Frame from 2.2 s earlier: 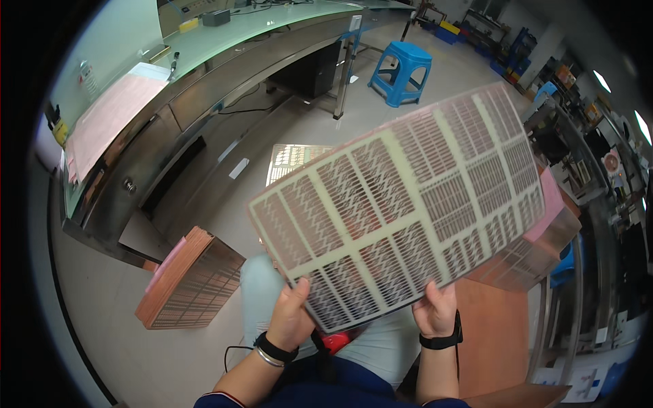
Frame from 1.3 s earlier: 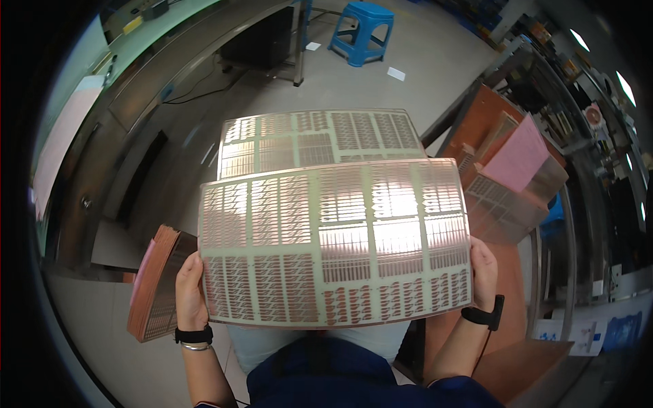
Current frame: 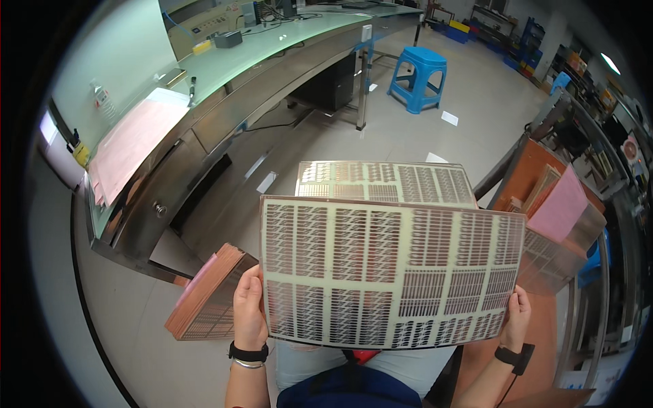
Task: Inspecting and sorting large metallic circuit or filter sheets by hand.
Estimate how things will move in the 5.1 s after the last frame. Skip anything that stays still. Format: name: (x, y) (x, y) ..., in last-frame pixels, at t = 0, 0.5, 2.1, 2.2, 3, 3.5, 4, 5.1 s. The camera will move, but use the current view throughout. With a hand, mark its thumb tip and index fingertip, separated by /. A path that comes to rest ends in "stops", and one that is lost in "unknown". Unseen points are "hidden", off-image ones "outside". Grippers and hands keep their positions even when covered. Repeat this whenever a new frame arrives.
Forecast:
copper and green patterned sheet: (396, 275) (391, 289) (390, 246) (392, 248) (426, 226) (416, 253) (409, 248) (410, 243)
left hand: (252, 276)/(266, 266) (267, 272)/(251, 243) (332, 311)/(333, 285) (330, 310)/(330, 284) (309, 296)/(336, 272) (291, 285)/(297, 266) (278, 282)/(283, 264) (277, 280)/(286, 264)
right hand: (514, 293)/(508, 286) (525, 290)/(526, 273) (472, 294)/(455, 288) (470, 296)/(454, 291) (467, 290)/(469, 265) (513, 299)/(510, 280) (503, 303)/(503, 281) (476, 316)/(472, 283)

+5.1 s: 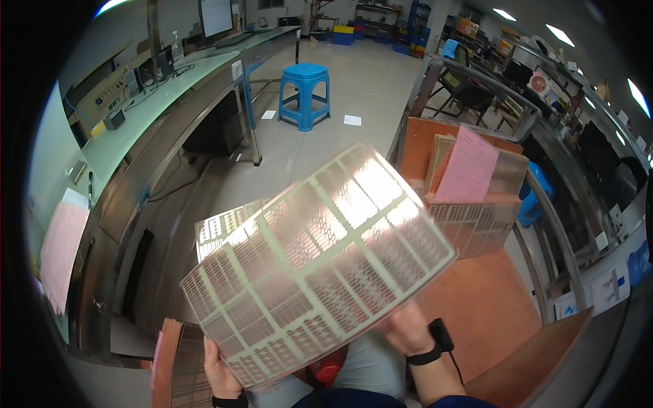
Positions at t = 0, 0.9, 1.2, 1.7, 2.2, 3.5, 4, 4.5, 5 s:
copper and green patterned sheet: (311, 267) (478, 280) (462, 231) stops
copper and green patterned sheet: (227, 224) (227, 224) (227, 224) (282, 236) (254, 253) (281, 312) (301, 307) (295, 310) (280, 290)
left hand: (210, 340)/(213, 323) (223, 321)/(228, 309) (211, 312)/(215, 301) (209, 304)/(211, 300) (191, 307)/(193, 294) (264, 326)/(268, 309) (264, 328)/(269, 314) (259, 341)/(266, 321) (243, 342)/(254, 325)
right hand: (393, 317)/(383, 285) (491, 289)/(494, 279) (492, 248)/(487, 245) (393, 249)/(392, 239) (399, 265)/(397, 253) (402, 317)/(388, 316) (396, 328)/(383, 326) (400, 320)/(384, 306) (350, 331)/(351, 305)

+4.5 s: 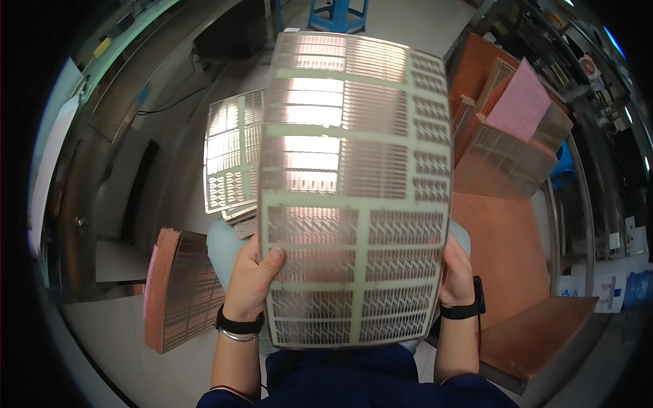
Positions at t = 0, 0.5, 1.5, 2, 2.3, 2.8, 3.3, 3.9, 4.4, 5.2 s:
copper and green patterned sheet: (357, 189) (358, 162) (332, 212) (334, 195) (337, 261) (301, 219) (289, 148) (296, 159) (353, 133) (509, 199)
left hand: (275, 248)/(283, 223) (252, 251)/(267, 229) (187, 247)/(199, 240) (163, 258)/(176, 243) (161, 239)/(165, 218) (200, 260)/(212, 236) (264, 254)/(262, 223) (258, 269)/(260, 237) (230, 237)/(233, 200) (205, 210)/(209, 192)
right hand: (447, 240)/(428, 221) (391, 243)/(394, 211) (477, 225)/(460, 215) (492, 231)/(479, 228) (493, 199)/(482, 184) (459, 221)/(436, 211) (430, 242)/(412, 221) (409, 271)/(395, 254) (432, 259)/(420, 228) (513, 209)/(512, 205)

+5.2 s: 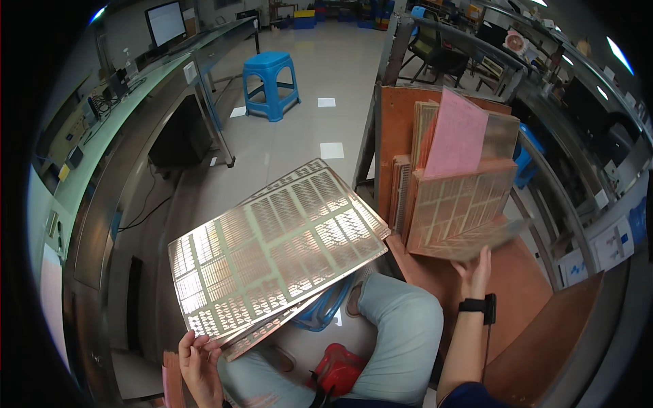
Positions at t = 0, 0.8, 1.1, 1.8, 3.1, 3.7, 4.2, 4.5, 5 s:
copper and green patterned sheet: (474, 240) (460, 213) stops
copper and green patterned sheet: (276, 250) (276, 250) (267, 258) (250, 312) (311, 256) (303, 321) (289, 341) (304, 335) (265, 323)
left hand: (193, 347)/(192, 330) (176, 348)/(171, 336) (195, 333)/(196, 325) (200, 362)/(201, 350) (219, 371)/(239, 346) (194, 369)/(205, 361) (178, 388)/(175, 375) (181, 367)/(164, 344) (201, 376)/(214, 349)
right hand: (481, 248)/(482, 240) (425, 218)/(446, 200) (386, 253)/(384, 238) (360, 333)/(349, 329) (381, 317)/(366, 294) (468, 284)/(452, 266) (465, 281)/(463, 272) (459, 275)/(448, 259) (418, 299)/(395, 292)

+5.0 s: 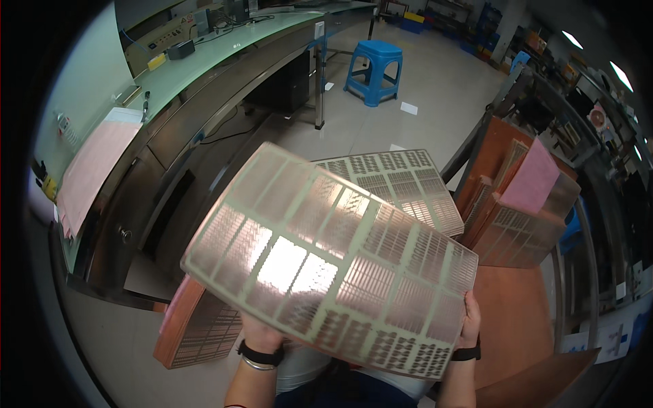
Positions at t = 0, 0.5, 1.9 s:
copper and green patterned sheet: (337, 265) (361, 227) (358, 268)
left hand: (249, 292)/(274, 271) (307, 301)/(310, 270) (240, 284)/(252, 281)
right hand: (470, 291)/(454, 279) (484, 299)/(462, 277) (493, 277)/(475, 264)

